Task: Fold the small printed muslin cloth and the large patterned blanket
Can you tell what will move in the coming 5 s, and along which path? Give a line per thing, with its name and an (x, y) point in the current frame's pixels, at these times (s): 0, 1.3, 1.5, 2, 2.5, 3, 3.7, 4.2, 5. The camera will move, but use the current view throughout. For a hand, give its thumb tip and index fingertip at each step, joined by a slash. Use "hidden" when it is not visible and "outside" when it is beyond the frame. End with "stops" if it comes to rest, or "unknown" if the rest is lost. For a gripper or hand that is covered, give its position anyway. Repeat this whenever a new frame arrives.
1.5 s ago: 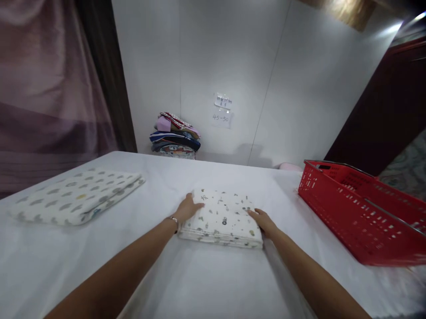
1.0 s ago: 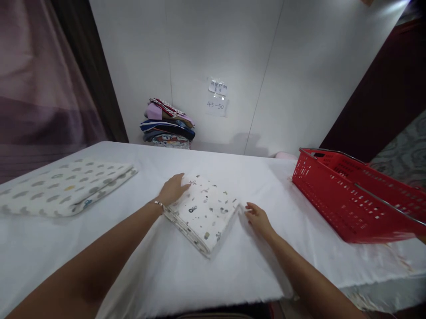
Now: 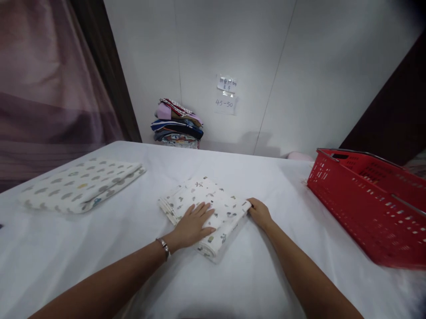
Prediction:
left hand: (214, 230)/(215, 211) (163, 196)/(163, 201) (169, 196)/(165, 203) (169, 199)/(167, 201) (167, 202)/(164, 204) (166, 201)/(162, 202) (166, 204)/(163, 206) (168, 201)/(165, 202) (168, 199)/(168, 196)
right hand: (250, 208)/(244, 207) (197, 235)/(196, 235) (190, 234)/(192, 235) (192, 230)/(191, 235) (190, 231)/(192, 234) (190, 233)/(191, 238) (193, 243)/(191, 235) (199, 243)/(191, 231) (199, 238)/(195, 231)

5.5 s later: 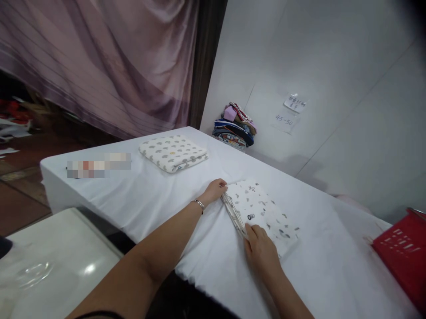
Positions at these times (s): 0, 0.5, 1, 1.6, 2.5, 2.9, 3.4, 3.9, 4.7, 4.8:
small folded white printed muslin cloth: (260, 214) (258, 215) (259, 216) (259, 216) (259, 215) (259, 215) (257, 214) (255, 216) (271, 215) (272, 215)
left hand: (226, 188)/(227, 186) (226, 188)/(227, 187) (226, 188)/(227, 188) (226, 188)/(227, 188) (226, 187)/(228, 185) (225, 188)/(227, 186) (225, 188)/(226, 187) (224, 188)/(227, 188) (236, 200)/(243, 193) (237, 202)/(247, 201)
right hand: (249, 238)/(244, 226) (238, 213)/(239, 216) (236, 215)/(237, 217) (241, 217)/(239, 217) (237, 220)/(236, 217) (236, 221)/(235, 216) (257, 249)/(251, 237) (289, 227)/(299, 221) (290, 239)/(284, 234) (278, 242)/(272, 238)

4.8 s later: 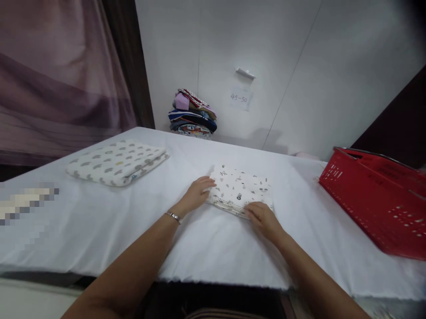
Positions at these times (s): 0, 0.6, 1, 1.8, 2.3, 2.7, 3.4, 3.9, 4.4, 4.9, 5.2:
left hand: (207, 191)/(216, 186) (212, 199)/(216, 199) (223, 208)/(229, 200) (227, 207)/(234, 203) (228, 208)/(234, 203) (228, 209)/(234, 203) (228, 209)/(234, 201) (228, 209)/(234, 202) (227, 208)/(234, 204) (231, 209)/(234, 205) (230, 205)/(232, 206)
right hand: (249, 211)/(244, 210) (239, 210)/(235, 209) (237, 211)/(234, 208) (269, 218)/(264, 211) (270, 219)/(263, 213) (275, 225)/(263, 211) (273, 221)/(262, 211) (272, 219)/(265, 211) (272, 222)/(264, 215) (270, 222)/(260, 212) (248, 211)/(243, 208)

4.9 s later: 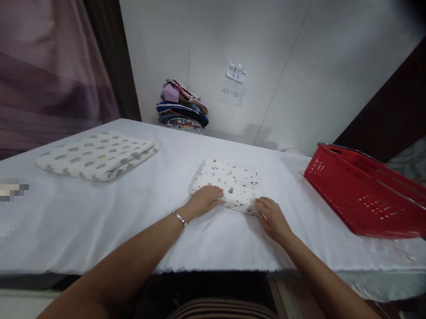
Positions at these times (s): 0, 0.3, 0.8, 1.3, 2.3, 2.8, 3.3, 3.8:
right hand: (260, 212)/(251, 204) (239, 203)/(234, 201) stops

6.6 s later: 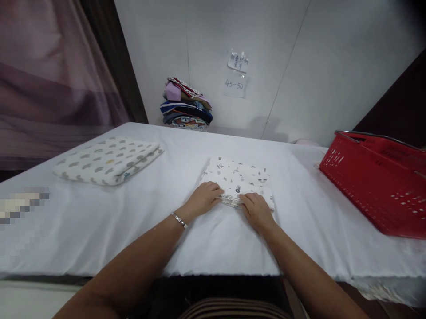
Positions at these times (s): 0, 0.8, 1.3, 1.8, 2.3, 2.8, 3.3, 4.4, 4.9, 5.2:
left hand: (221, 199)/(224, 195) (221, 201)/(224, 195) (222, 198)/(223, 195) (222, 198)/(223, 195) (222, 197)/(223, 195) (223, 200)/(223, 195) (221, 198)/(221, 197) (205, 194)/(211, 192) (207, 195)/(213, 190) (228, 201)/(232, 189)

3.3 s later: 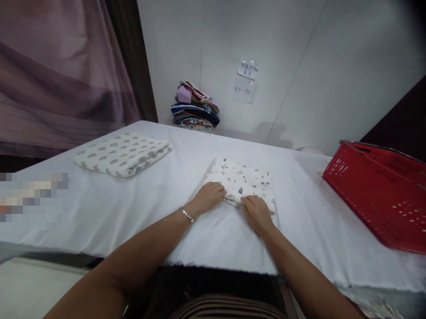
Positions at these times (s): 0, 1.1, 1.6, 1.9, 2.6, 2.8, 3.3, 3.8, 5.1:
left hand: (225, 197)/(225, 196) (210, 192)/(215, 191) (212, 193)/(218, 188) (231, 199)/(236, 189) (220, 187)/(220, 191) (214, 186)/(216, 190) (205, 183)/(210, 183) (204, 184)/(204, 180) (207, 180)/(205, 176)
right hand: (244, 204)/(241, 200) (244, 206)/(240, 201) (244, 206)/(239, 202) (244, 206)/(239, 201) (263, 219)/(257, 208) (254, 194)/(249, 187) (251, 187)/(253, 180) (212, 169)/(215, 161) (249, 176)/(254, 169)

